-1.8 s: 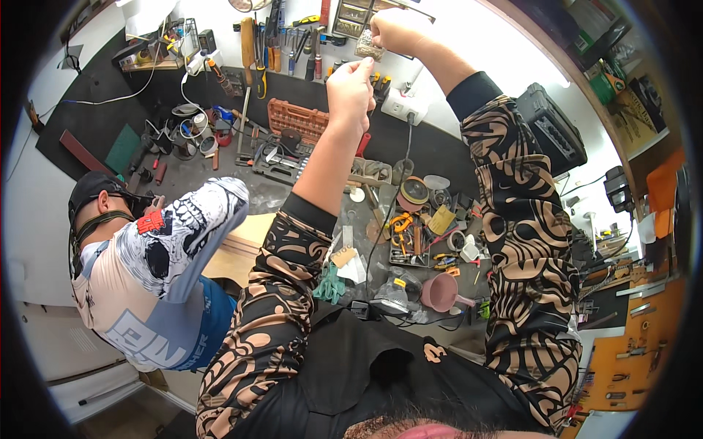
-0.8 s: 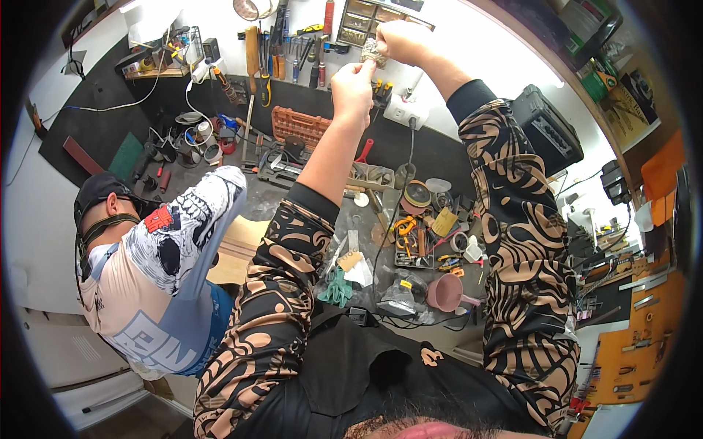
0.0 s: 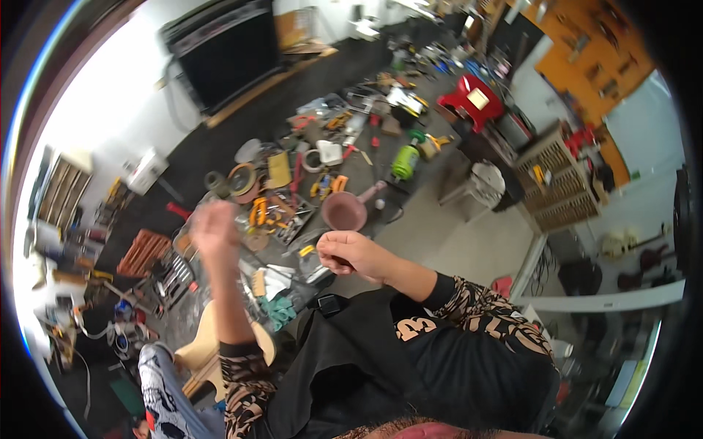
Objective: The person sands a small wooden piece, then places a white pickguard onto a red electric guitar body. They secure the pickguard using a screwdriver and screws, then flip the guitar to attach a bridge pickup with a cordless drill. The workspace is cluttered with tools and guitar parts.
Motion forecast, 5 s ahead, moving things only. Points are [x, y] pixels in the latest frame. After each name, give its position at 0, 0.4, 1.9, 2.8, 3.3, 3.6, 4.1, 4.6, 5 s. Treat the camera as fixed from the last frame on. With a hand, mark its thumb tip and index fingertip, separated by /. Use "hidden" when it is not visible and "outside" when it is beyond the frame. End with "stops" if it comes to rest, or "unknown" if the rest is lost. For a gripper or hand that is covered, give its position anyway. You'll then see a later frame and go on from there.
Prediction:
yellow and black screwdriver: hidden hidden [437, 65] [437, 65] [437, 65] [437, 65] [430, 64] [421, 59] [432, 65]
left hand: [225, 205]/[227, 206] [482, 218]/[483, 213] [439, 95]/[434, 95] [432, 82]/[430, 82] [439, 90]/[438, 87] [444, 85]/[441, 84] [450, 87]/[448, 86] [450, 84]/[449, 83] [461, 73]/[461, 73]
right hand: [321, 247]/[321, 254] [486, 218]/[483, 221] [480, 178]/[478, 174] [478, 156]/[474, 153] [493, 146]/[489, 148] [526, 115]/[523, 115] [447, 64]/[444, 63] [432, 62]/[436, 65] [459, 75]/[457, 75]

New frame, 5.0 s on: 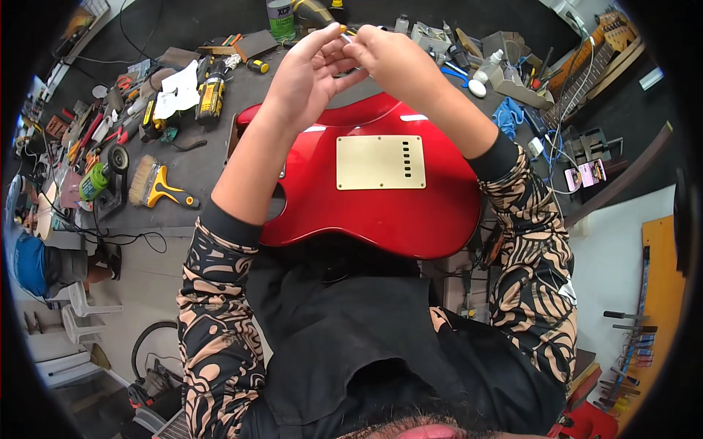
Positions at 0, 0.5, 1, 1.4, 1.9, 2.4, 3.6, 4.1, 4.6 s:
yellow and black screwdriver: [324, 20] [327, 57] [310, 55] [310, 44] [332, 44] [366, 62] [372, 79] [406, 93] [410, 113]
small metal screw: hidden hidden hidden [393, 61] [414, 107] [407, 116] [412, 121] hidden hidden
left hand: [337, 34]/[357, 39] [345, 52]/[362, 56] [358, 50]/[378, 51] [354, 59]/[366, 61] [347, 56]/[360, 63] [401, 93]/[400, 83] [403, 110]/[405, 100] [411, 133]/[402, 123] [401, 140]/[404, 128]
right hand: [354, 46]/[364, 50] [357, 63]/[368, 66] [369, 61]/[368, 57] [404, 67]/[399, 63] [421, 108]/[417, 104] [416, 123]/[414, 119] [416, 120]/[411, 119] [409, 139]/[408, 131] [412, 137]/[408, 123]

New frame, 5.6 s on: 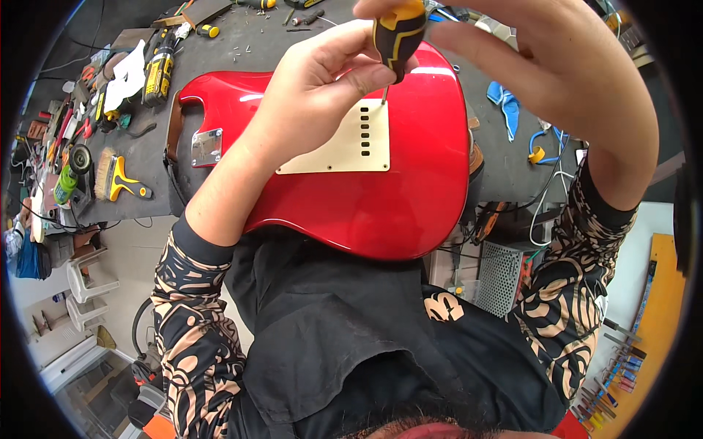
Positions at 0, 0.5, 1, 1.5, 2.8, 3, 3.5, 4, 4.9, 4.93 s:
yellow and black screwdriver: [398, 42] [394, 48] [392, 62] [383, 54] [385, 48] [385, 47] [165, 103] [139, 139] [119, 142] [119, 139]
small metal screw: [383, 103] [386, 102] hidden hidden [378, 100] [379, 99] [385, 111] [390, 124] stops
left hand: [385, 74]/[402, 51] [402, 76]/[391, 27] [406, 85]/[415, 50] [390, 75]/[392, 42] [384, 77]/[391, 53] [382, 75]/[392, 54] [154, 111]/[183, 101] [132, 155]/[156, 133] [117, 150]/[130, 126] [119, 146]/[132, 120]
right hand: [417, 53]/[476, 38] [406, 17]/[440, 12] [373, 43]/[398, 30] [385, 43]/[413, 30] [373, 36]/[435, 25] [364, 36]/[419, 11] [338, 180]/[310, 95] [290, 79]/[276, 47] [236, 52]/[229, 53] [236, 56]/[232, 57]

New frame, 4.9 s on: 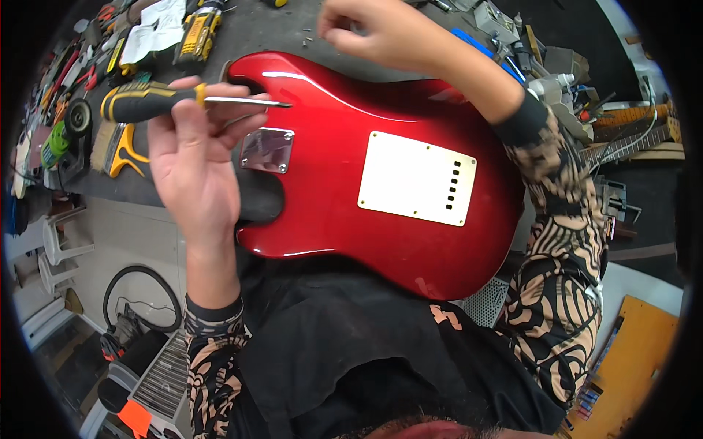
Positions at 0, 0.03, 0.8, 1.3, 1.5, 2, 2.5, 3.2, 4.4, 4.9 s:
yellow and black screwdriver: [176, 99] [181, 95] [313, 124] [384, 125] [380, 131] [383, 140] [381, 164] [364, 179] [376, 164] [380, 158]
left hand: [174, 109]/[194, 79] [184, 106]/[205, 74] [356, 150]/[344, 94] [406, 179]/[386, 149] [404, 182]/[385, 155] [391, 184]/[391, 146] [388, 200]/[350, 113] [367, 188]/[349, 126] [381, 186]/[360, 127] [385, 188]/[371, 136]
right hand: [343, 35]/[331, 32] [350, 42]/[340, 39] [410, 144]/[403, 129] [389, 176]/[390, 169] [389, 176]/[387, 168] [413, 153]/[401, 137] [396, 183]/[328, 163] [404, 193]/[342, 166] [411, 207]/[363, 166] [414, 215]/[369, 166]

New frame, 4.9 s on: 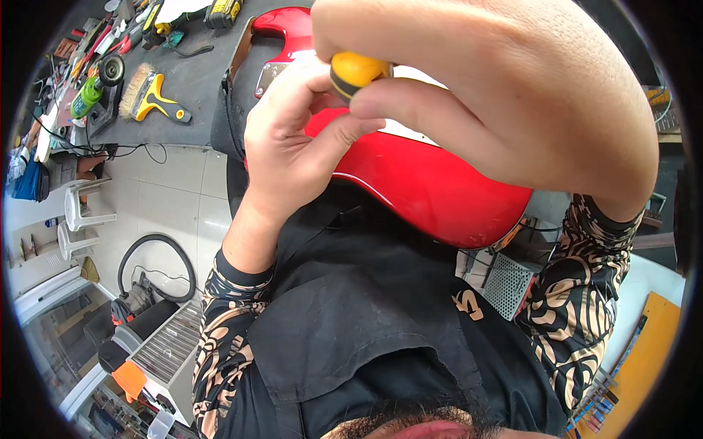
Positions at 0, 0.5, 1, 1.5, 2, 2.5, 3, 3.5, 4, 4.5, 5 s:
yellow and black screwdriver: [358, 77] [361, 79] [361, 73] [232, 55] [184, 88] [216, 69] [222, 45] outside outside [314, 1] [409, 1]
small metal screw: hidden hidden hidden hidden hidden hidden hidden hidden [457, 31] [443, 32] hidden
left hand: [376, 125]/[358, 70] [376, 122]/[352, 66] [358, 122]/[356, 75] [270, 76]/[253, 28] [180, 95]/[188, 67] [213, 75]/[221, 48] [212, 53]/[231, 26] outside outside [343, 2]/outside [432, 52]/[417, 20]
right hand: [389, 122]/[328, 58] [386, 122]/[332, 55] [383, 133]/[334, 60] outside [371, 7]/[370, 7] [366, 3]/[368, 7] outside outside [477, 37]/[451, 26] [456, 34]/[437, 26] [423, 70]/[418, 62]

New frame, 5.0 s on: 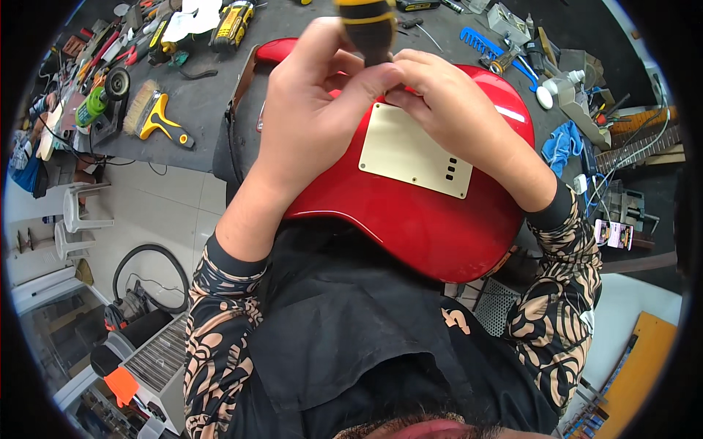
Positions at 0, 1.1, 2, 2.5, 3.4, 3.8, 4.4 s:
yellow and black screwdriver: [370, 31] [382, 40] [348, 65] [344, 68] [366, 59] [354, 60] [352, 57]
left hand: [393, 76]/[379, 48] [375, 77]/[377, 44] [349, 95]/[327, 32] [341, 86]/[325, 40] [359, 78]/[350, 28] [366, 76]/[351, 42] [361, 81]/[354, 47]
right hand: [393, 93]/[389, 85] [393, 89]/[384, 49] [410, 71]/[421, 54] [388, 78]/[400, 61] [404, 55]/[416, 39] [378, 56]/[390, 39] [370, 47]/[384, 29]

